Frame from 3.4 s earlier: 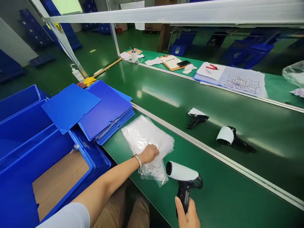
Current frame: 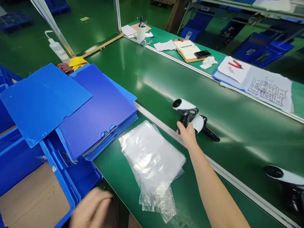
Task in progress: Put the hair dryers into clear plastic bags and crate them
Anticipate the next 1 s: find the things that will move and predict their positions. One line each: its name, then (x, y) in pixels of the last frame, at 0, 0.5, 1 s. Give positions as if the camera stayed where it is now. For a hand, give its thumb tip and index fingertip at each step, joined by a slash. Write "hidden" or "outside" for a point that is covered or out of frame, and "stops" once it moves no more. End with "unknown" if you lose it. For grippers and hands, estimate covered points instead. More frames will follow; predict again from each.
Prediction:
white and black hair dryer: hidden (195, 199) (180, 181)
left hand: (129, 200)/(131, 198) (166, 178)/(164, 181) (165, 177)/(165, 180)

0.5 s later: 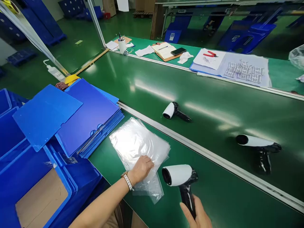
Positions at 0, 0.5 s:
white and black hair dryer: (182, 181) (167, 167)
left hand: (152, 164)/(151, 168) (146, 160)/(147, 163)
right hand: (183, 197)/(185, 194) (169, 182)/(172, 180)

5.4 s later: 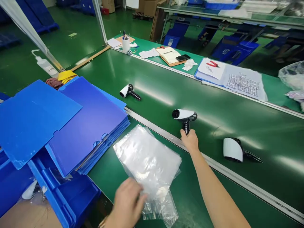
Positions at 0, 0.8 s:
white and black hair dryer: (185, 118) (182, 181)
left hand: (146, 192)/(143, 191) (159, 171)/(160, 174)
right hand: (182, 130)/(187, 131) (191, 203)/(193, 196)

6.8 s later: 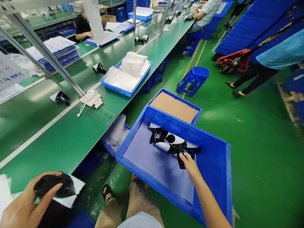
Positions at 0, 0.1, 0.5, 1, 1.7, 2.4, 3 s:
white and black hair dryer: hidden (67, 186) (79, 193) (86, 183) (106, 167) (161, 147) (189, 172)
white and black hair dryer: (172, 149) (170, 147) (166, 146) stops
white and black hair dryer: (157, 132) (157, 132) (150, 133) (146, 132) (144, 131) (150, 126) (150, 126)
right hand: (179, 152)/(178, 156) (173, 149)/(172, 154) (154, 131)/(152, 131) (145, 127)/(146, 127) (144, 124)/(143, 125) (168, 156)/(150, 159) (194, 183)/(195, 185)

